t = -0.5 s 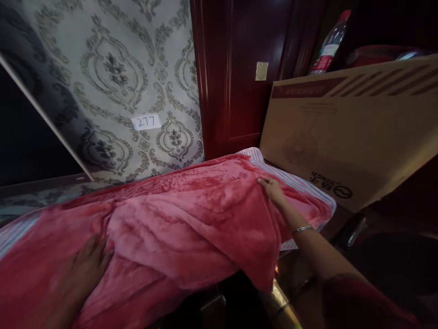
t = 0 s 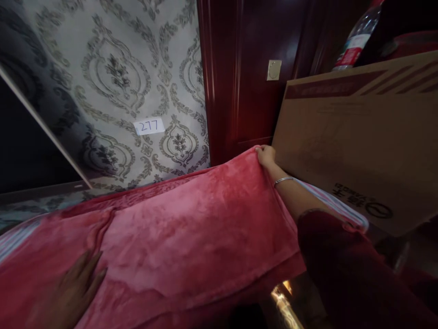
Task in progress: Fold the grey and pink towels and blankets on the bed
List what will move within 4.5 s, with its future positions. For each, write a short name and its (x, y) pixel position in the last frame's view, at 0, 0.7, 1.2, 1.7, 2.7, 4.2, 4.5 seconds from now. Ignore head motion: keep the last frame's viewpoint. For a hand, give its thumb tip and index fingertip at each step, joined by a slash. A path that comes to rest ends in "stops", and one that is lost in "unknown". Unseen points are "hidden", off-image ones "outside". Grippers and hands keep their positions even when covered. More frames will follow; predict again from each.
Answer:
small pink fleece blanket: (174, 242) (197, 234) (210, 234) (221, 218) (225, 225) (212, 227) (212, 227)
left hand: (98, 278)/(109, 245) (220, 194)/(223, 172) (233, 164)/(245, 161) (233, 131)/(230, 131) (229, 170)/(228, 172) (218, 178)/(214, 182) (204, 179)/(201, 181)
right hand: (256, 148)/(255, 150) (241, 184)/(235, 180) (261, 206)/(259, 205) (293, 184)/(285, 183) (301, 215)/(302, 219) (300, 220)/(305, 228) (307, 215)/(313, 220)

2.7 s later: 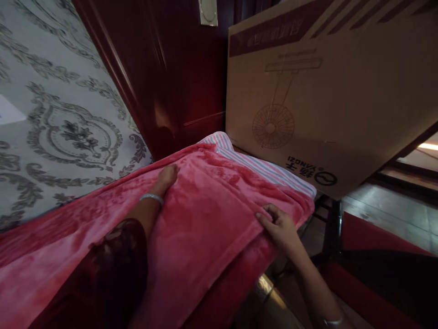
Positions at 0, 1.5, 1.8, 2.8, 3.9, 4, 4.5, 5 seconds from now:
small pink fleece blanket: (171, 251) (152, 262) (148, 266) (122, 274) (89, 317) (80, 323) outside (85, 301)
left hand: (176, 168)/(176, 169) (163, 182)/(160, 186) (140, 188)/(139, 190) (83, 210)/(87, 211) outside outside outside outside
right hand: (257, 214)/(259, 217) (257, 220)/(263, 224) (263, 215)/(270, 216) (268, 220)/(278, 222) (260, 207)/(276, 219) (257, 207)/(273, 216) (261, 208)/(273, 216) (257, 211)/(264, 213)

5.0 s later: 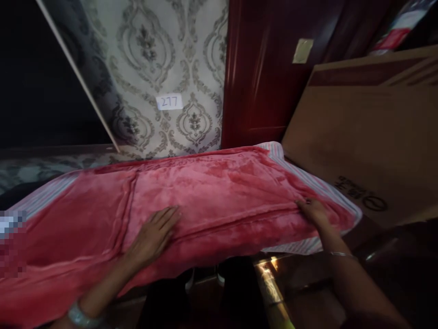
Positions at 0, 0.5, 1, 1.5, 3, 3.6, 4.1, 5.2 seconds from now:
small pink fleece blanket: (178, 201) (183, 197) (220, 196) (225, 191) (186, 193) (175, 204) (166, 202) (157, 211)
left hand: (170, 233)/(181, 220) (211, 179)/(214, 182) (248, 158)/(242, 160) (246, 154)/(243, 157) (247, 201)/(250, 191) (231, 227)/(242, 216) (188, 198)/(192, 193) (159, 182)/(157, 177)
right hand: (295, 199)/(301, 202) (296, 198)/(298, 199) (296, 197)/(294, 202) (294, 199)/(295, 205) (293, 195)/(298, 198) (293, 196)/(296, 196) (239, 168)/(238, 162) (152, 239)/(149, 236)

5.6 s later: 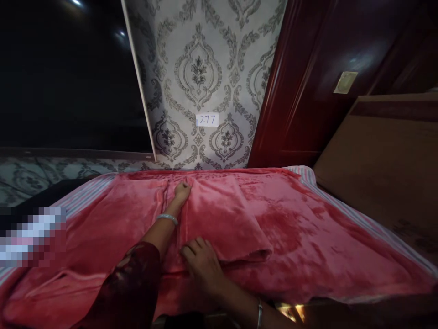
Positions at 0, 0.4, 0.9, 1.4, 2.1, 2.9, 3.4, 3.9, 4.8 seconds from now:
right hand: (183, 256)/(181, 252) (189, 248)/(184, 243) (231, 180)/(232, 175) (232, 181)/(233, 178) unknown

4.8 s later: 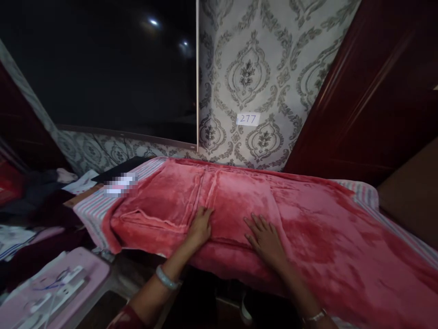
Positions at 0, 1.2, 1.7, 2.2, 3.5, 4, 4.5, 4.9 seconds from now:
small pink fleece blanket: (212, 203) (207, 203) hidden hidden (238, 200) stops
left hand: (206, 224)/(214, 210) (140, 208)/(134, 210) unknown
right hand: (246, 235)/(243, 220) (179, 231)/(180, 213) (184, 187)/(190, 174) (184, 175)/(187, 176) (261, 197)/(265, 184) (260, 194)/(264, 182) (241, 184)/(245, 177) (240, 185)/(245, 178)

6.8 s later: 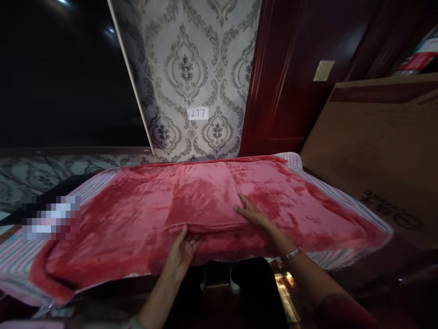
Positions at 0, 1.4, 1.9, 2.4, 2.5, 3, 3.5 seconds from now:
small pink fleece blanket: (205, 196) (190, 194) (192, 208) (197, 210) (195, 208) (198, 212) (198, 212)
right hand: (234, 208)/(236, 193) (240, 193)/(240, 191) (235, 207)/(239, 209) (243, 208)/(247, 214) (243, 205)/(243, 206) (212, 186)/(215, 179) (215, 187)/(218, 180)

